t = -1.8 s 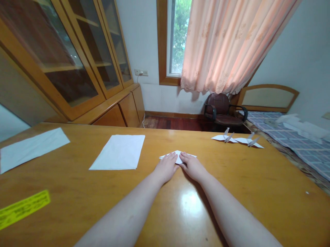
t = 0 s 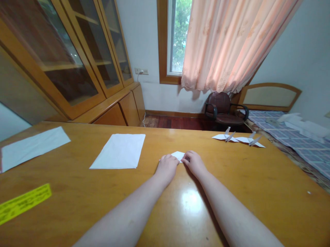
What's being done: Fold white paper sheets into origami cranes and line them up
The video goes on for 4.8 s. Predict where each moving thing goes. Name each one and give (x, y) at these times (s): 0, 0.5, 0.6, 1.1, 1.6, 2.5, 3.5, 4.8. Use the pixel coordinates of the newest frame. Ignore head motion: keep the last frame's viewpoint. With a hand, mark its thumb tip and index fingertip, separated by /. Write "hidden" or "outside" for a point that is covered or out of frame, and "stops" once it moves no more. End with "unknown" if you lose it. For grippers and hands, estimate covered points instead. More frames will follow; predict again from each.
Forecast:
left hand: (178, 164)/(179, 165) (173, 169)/(171, 168) (172, 169)/(171, 168) (181, 167)/(181, 164) (176, 163)/(173, 155) (181, 169)/(181, 157) (178, 162)/(181, 160) (179, 165)/(179, 153)
right hand: (182, 160)/(184, 160) (186, 160)/(187, 155) (186, 160)/(187, 155) (185, 159)/(182, 158) (180, 167)/(175, 167) (181, 168)/(178, 162) (182, 168)/(178, 160) (183, 160)/(186, 160)

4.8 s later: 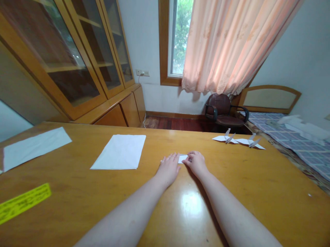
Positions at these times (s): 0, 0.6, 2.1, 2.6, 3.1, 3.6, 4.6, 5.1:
left hand: (179, 166)/(179, 154) (184, 175)/(182, 159) (177, 163)/(178, 159) (178, 163)/(178, 161) (178, 164)/(178, 161) (181, 168)/(180, 162) (178, 165)/(181, 161) (179, 165)/(180, 163)
right hand: (183, 161)/(186, 162) (185, 160)/(189, 152) (183, 161)/(180, 161) (182, 163)/(181, 159) (180, 161)/(180, 163) (181, 162)/(181, 164) (182, 162)/(182, 164) (181, 165)/(180, 166)

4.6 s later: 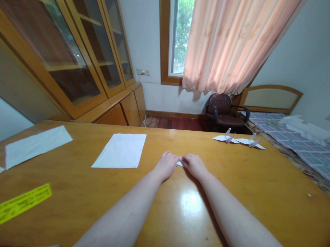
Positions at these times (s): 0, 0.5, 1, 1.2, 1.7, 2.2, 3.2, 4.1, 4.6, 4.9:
partly folded white paper crane: (180, 162) (180, 161) (178, 160) (177, 160) (179, 163) (178, 165) (182, 153) (184, 157) (182, 159) (182, 159)
left hand: (179, 164)/(181, 160) (179, 164)/(180, 162) (177, 161)/(178, 161) (176, 160)/(178, 161) (176, 160)/(178, 160) (179, 162)/(178, 163) (183, 159)/(180, 159) (182, 156)/(183, 157) (182, 156)/(178, 151) (182, 157)/(182, 155)
right hand: (183, 161)/(183, 163) (182, 164)/(180, 165) (180, 163)/(179, 162) (181, 161)/(179, 162) (182, 161)/(182, 163) (181, 162)/(182, 165) (184, 156)/(184, 160) (183, 157)/(183, 156) (182, 157)/(182, 159) (182, 158)/(180, 158)

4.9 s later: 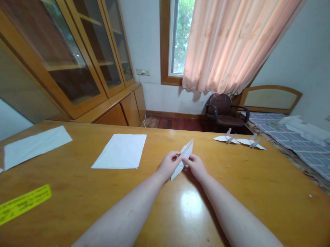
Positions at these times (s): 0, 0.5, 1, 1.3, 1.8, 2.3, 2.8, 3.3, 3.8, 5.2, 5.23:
left hand: (183, 158)/(183, 156) (182, 158)/(184, 157) (179, 161)/(184, 159) (178, 161)/(184, 159) (182, 159)/(181, 153) (185, 161)/(184, 163) (185, 163)/(184, 165) (184, 161)/(181, 164) (184, 160)/(182, 163) (180, 156)/(180, 153) (180, 156)/(181, 153)
right hand: (183, 159)/(181, 159) (183, 158)/(182, 162) (183, 161)/(182, 157) (183, 160)/(182, 156) (184, 159)/(182, 158) (186, 157)/(185, 158) (191, 152)/(191, 154) (198, 148)/(193, 149) (187, 154)/(188, 162) (187, 157)/(185, 150) (187, 157)/(185, 149)

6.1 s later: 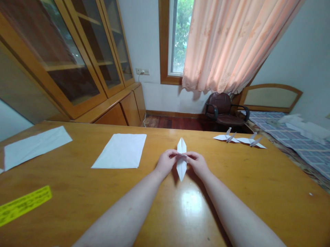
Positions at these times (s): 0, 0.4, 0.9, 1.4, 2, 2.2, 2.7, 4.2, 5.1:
partly folded white paper crane: (181, 158) (182, 160) (182, 161) (182, 164) (183, 163) (184, 163) (183, 165) (179, 167) (180, 169)
left hand: (181, 156)/(180, 155) (182, 156)/(180, 157) (181, 156)/(175, 155) (180, 155)/(180, 152) (181, 156)/(180, 147) (182, 157)/(182, 153) (181, 156)/(181, 158) (177, 152)/(178, 154) (178, 153)/(178, 156)
right hand: (184, 157)/(183, 156) (184, 156)/(185, 159) (183, 157)/(186, 152) (184, 156)/(185, 161) (185, 154)/(185, 147) (185, 154)/(185, 152) (185, 155)/(188, 160) (180, 160)/(182, 164) (178, 168)/(179, 171)

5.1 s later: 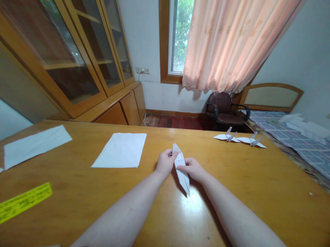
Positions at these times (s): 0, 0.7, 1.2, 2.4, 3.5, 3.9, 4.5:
partly folded white paper crane: (180, 168) (181, 167) (179, 166) (184, 163) (180, 164) (181, 162) (184, 158)
left hand: (178, 152)/(178, 155) (179, 153)/(178, 156) (175, 150)/(176, 153) (182, 155)/(185, 155) (179, 152)/(177, 151) (176, 152)/(178, 150) (182, 159)/(180, 154)
right hand: (178, 168)/(179, 171) (178, 170)/(178, 170) (180, 163)/(181, 166) (183, 158)/(185, 156) (185, 158)/(182, 156) (183, 159)/(182, 155) (185, 157)/(185, 155)

